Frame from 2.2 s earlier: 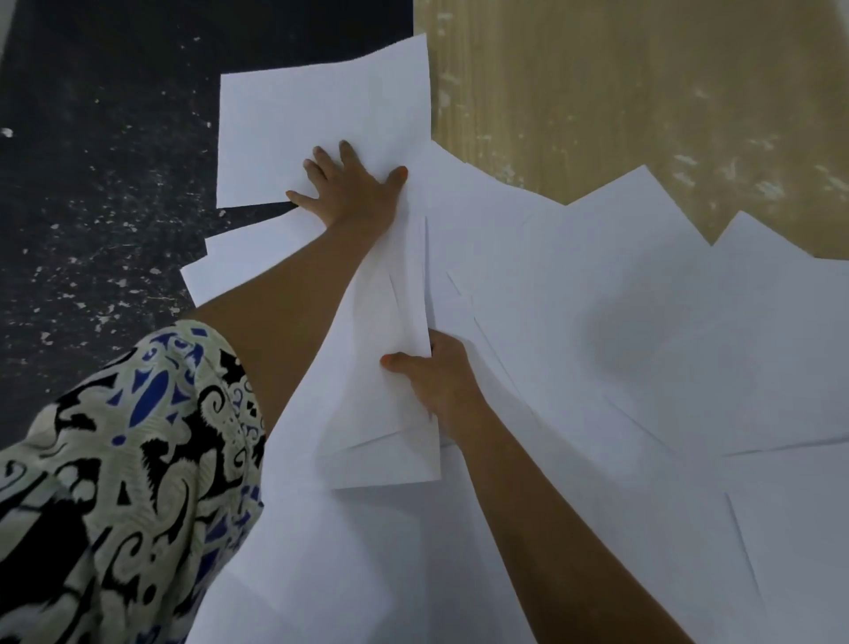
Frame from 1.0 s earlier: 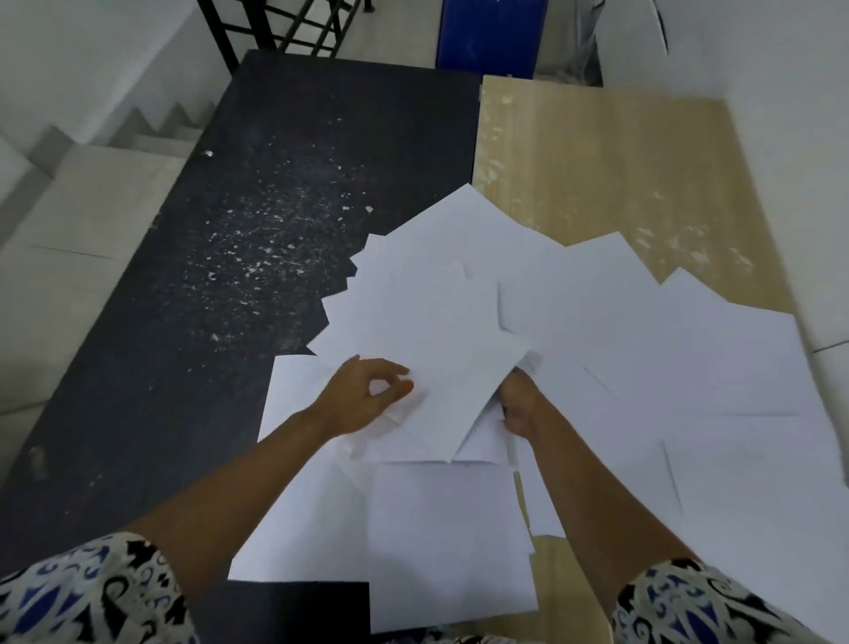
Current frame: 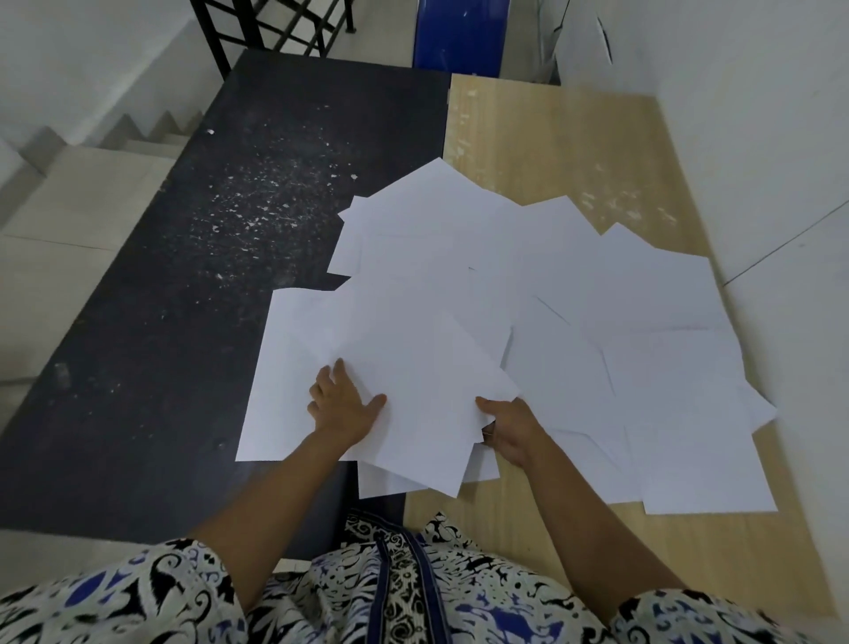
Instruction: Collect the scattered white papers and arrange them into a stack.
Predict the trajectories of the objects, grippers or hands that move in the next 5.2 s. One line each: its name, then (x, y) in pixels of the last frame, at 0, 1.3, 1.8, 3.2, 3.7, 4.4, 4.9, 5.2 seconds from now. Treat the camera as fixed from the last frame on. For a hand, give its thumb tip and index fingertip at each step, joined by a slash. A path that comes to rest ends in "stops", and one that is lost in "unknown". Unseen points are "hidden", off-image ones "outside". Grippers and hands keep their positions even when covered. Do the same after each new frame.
stack of white papers: (431, 385) (489, 403) (499, 393) (529, 311) (531, 318) (520, 314) (500, 319) (522, 336)
left hand: (384, 394)/(334, 360) (426, 424)/(432, 390) (449, 394)/(448, 370) (482, 282)/(475, 260) (485, 286)/(472, 257) (470, 315)/(462, 291) (450, 326)/(446, 314) (450, 373)/(409, 344)
right hand: (473, 404)/(470, 398) (581, 389)/(552, 405) (555, 413)/(550, 407) (580, 319)/(587, 305) (584, 322)/(583, 302) (560, 332)/(563, 316) (543, 361)/(542, 345) (563, 382)/(564, 368)

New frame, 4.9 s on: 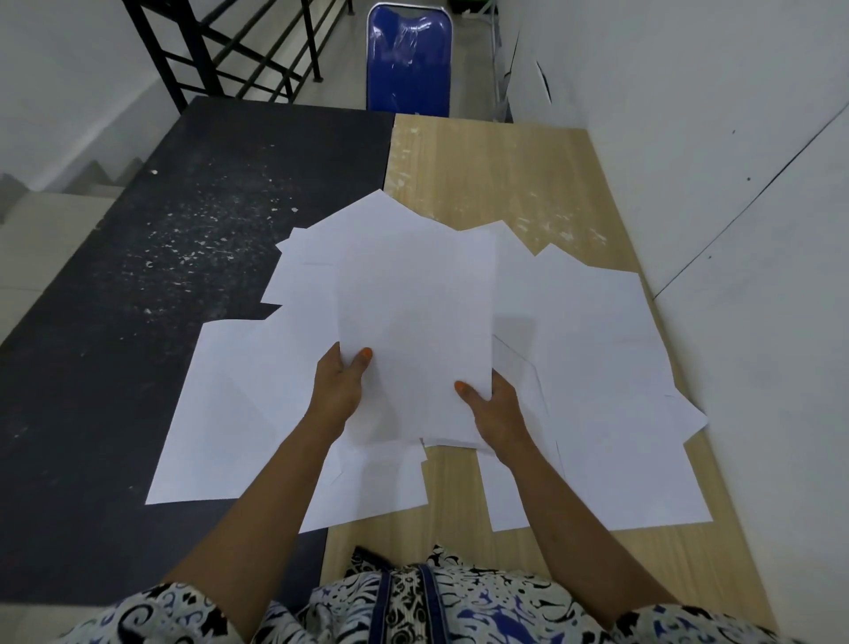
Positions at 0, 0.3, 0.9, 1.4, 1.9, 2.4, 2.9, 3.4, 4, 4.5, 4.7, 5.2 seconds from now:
stack of white papers: (417, 339) (447, 355) (465, 376) (463, 377) (444, 379) (435, 388) (433, 391) (430, 408) (427, 413) (433, 399) (430, 404) (431, 406)
white paper sheet: hidden (318, 363) (318, 363) (321, 374) (321, 378) (321, 380) (309, 356) (353, 336) (425, 409) hidden hidden hidden
white paper sheet: hidden hidden hidden hidden hidden hidden hidden hidden (322, 391) (334, 388) (331, 390) (336, 380)
left hand: (365, 348)/(364, 337) (374, 397)/(335, 369) (376, 438)/(314, 400) (357, 432)/(320, 400) (359, 441)/(275, 422) (349, 440)/(266, 412) (287, 387)/(285, 400) (310, 360)/(307, 364) (381, 429)/(370, 405) (352, 424)/(286, 413) (346, 434)/(271, 424) (299, 375)/(298, 376)
right hand: (460, 379)/(462, 364) (487, 400)/(490, 386) (494, 423)/(499, 408) (492, 420)/(494, 405) (479, 425)/(483, 407) (468, 429)/(470, 411) (470, 429)/(472, 412) (469, 434)/(470, 419) (464, 440)/(469, 437) (477, 443)/(479, 424) stops

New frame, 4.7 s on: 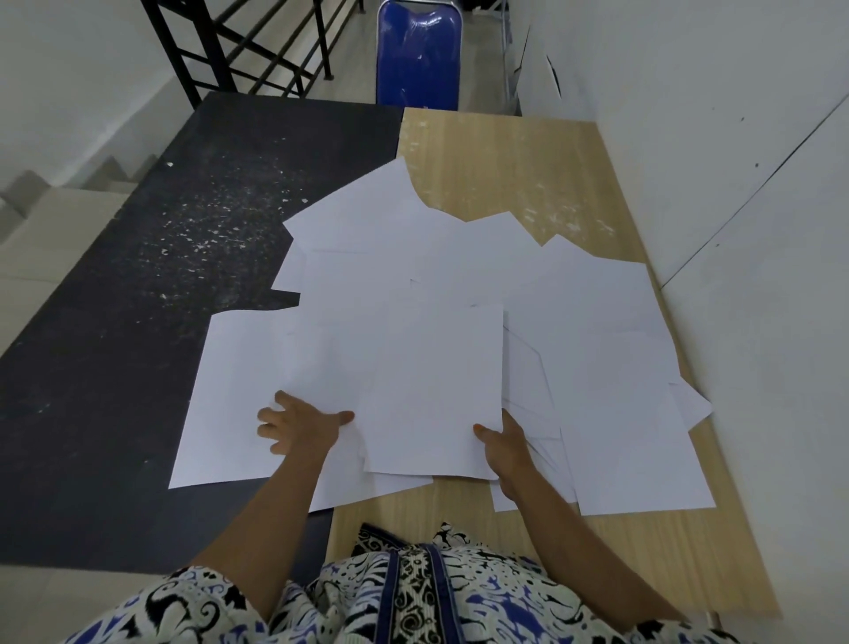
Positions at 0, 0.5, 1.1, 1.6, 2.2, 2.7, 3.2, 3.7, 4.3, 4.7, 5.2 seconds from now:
stack of white papers: (435, 388) (436, 389) (441, 388) (441, 388) (441, 403) (430, 397) (412, 390) (441, 376) (431, 393) (428, 396) (430, 409)
white paper sheet: (338, 372) (344, 361) (343, 370) (315, 292) (362, 323) (427, 398) hidden hidden hidden hidden hidden
white paper sheet: hidden hidden hidden hidden hidden (336, 337) (336, 337) (336, 337) (353, 317) (318, 273) (376, 319)
left hand: (353, 415)/(281, 404) (308, 356)/(307, 357) (312, 397)/(307, 373) (284, 333)/(274, 318) (334, 356)/(326, 340) (383, 426)/(379, 412) (375, 395)/(360, 381) (355, 373)/(332, 358) (322, 360)/(301, 356) (284, 316)/(271, 317) (331, 352)/(316, 353)
right hand: (478, 427)/(480, 410) (480, 429)/(482, 410) (483, 428)/(484, 408) (484, 426)/(485, 407) (481, 428)/(482, 411) (470, 420)/(474, 411) (463, 422)/(460, 406) (478, 418)/(481, 398) (478, 431)/(478, 414) stops

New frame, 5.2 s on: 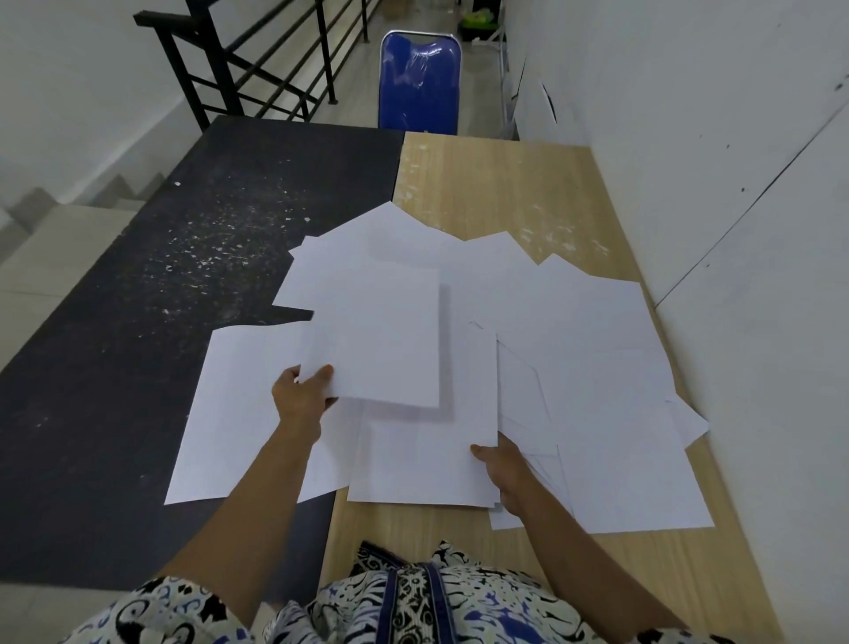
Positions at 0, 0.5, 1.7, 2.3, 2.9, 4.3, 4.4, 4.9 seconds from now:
stack of white papers: (427, 425) (432, 422) (432, 316) (440, 348) (420, 374) (427, 417) stops
white paper sheet: (374, 335) (432, 418) hidden hidden hidden hidden hidden hidden
left hand: (330, 368)/(315, 369) (397, 450)/(372, 431) (378, 346)/(369, 317) (394, 339)/(377, 309) (367, 353)/(366, 355) (350, 355)/(342, 362) (355, 359)/(348, 366) (351, 367)/(349, 360)
right hand: (473, 447)/(473, 436) (473, 434)/(473, 432) (480, 364)/(487, 349) (480, 356)/(492, 342) (466, 392)/(466, 371) (469, 434)/(467, 414) stops

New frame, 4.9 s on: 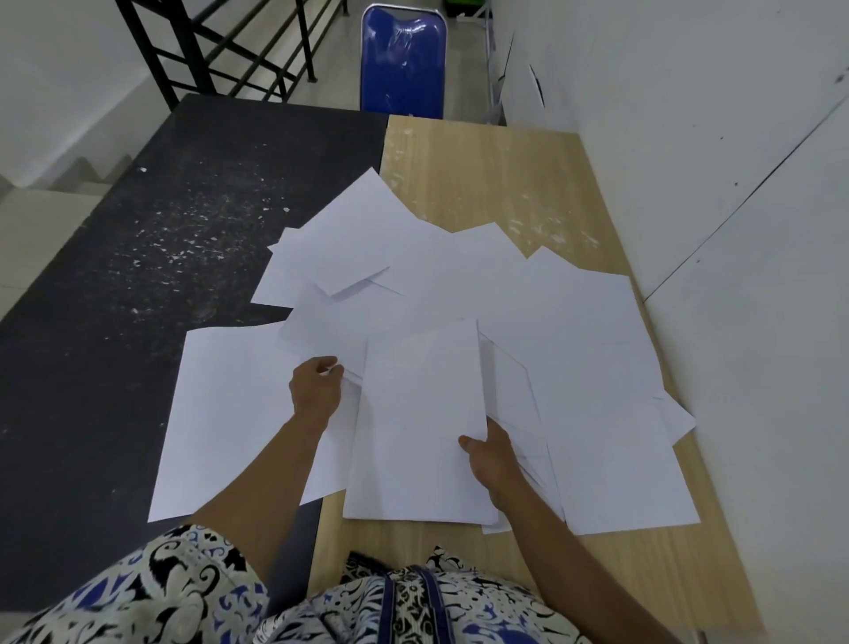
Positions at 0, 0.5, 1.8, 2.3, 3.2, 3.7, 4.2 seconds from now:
stack of white papers: (421, 422) (413, 417) (397, 429) (384, 456) (398, 463) (375, 462) (425, 401)
white paper sheet: (338, 332) (309, 353) (203, 437) (202, 486) (279, 503) (361, 497) hidden
left hand: (336, 370)/(333, 361) (301, 389)/(277, 393) (235, 454)/(243, 446) (248, 501)/(238, 501) (247, 503)/(242, 497) (311, 451)/(318, 448) (343, 356)/(343, 349)
right hand: (464, 438)/(461, 418) (457, 434)/(456, 413) (441, 445)/(441, 428) (422, 472)/(418, 458) (417, 473)/(412, 468) (408, 468)/(414, 447) (455, 420)/(460, 401)

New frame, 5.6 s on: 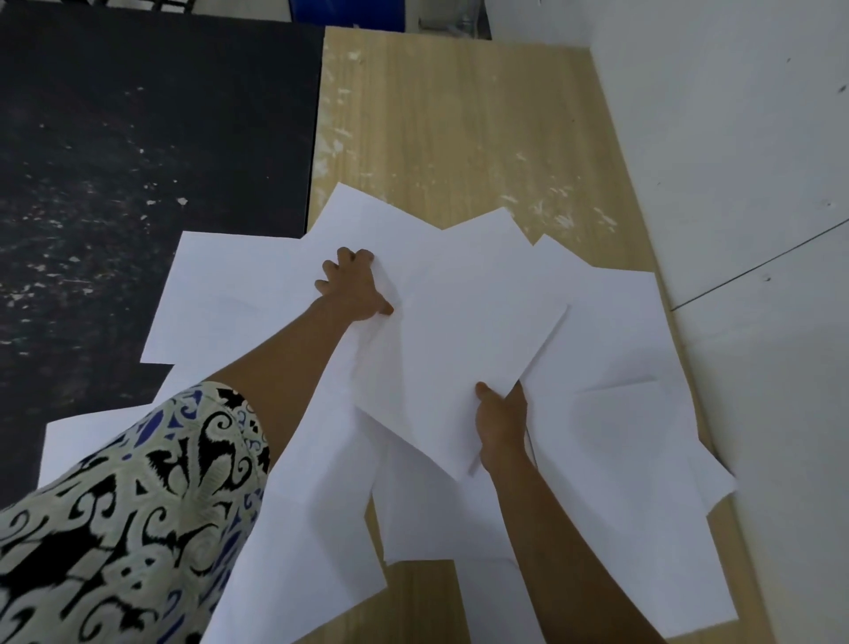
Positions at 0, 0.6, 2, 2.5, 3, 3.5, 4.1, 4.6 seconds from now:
stack of white papers: (458, 352) (452, 354) (397, 424) (383, 479) (405, 476) (408, 496) (394, 495) (343, 490)
white paper sheet: (458, 266) (442, 259) (300, 454) hidden hidden hidden hidden hidden
white paper sheet: hidden hidden (242, 380) (242, 380) (254, 383) (287, 362) (257, 383) (227, 413)
left hand: (394, 305)/(368, 260) (375, 279)/(359, 271) (284, 458)/(292, 425) (313, 493)/(319, 454) (256, 462)/(221, 464) (270, 443)/(261, 466) (201, 467)/(202, 519) (141, 493)/(149, 491)
right hand: (480, 385)/(490, 368) (479, 388)/(490, 372) (449, 433)/(459, 405) (438, 479)/(454, 454) (453, 483)/(455, 457) (456, 501)/(460, 476) (446, 499)/(448, 475) (403, 491)/(400, 465)

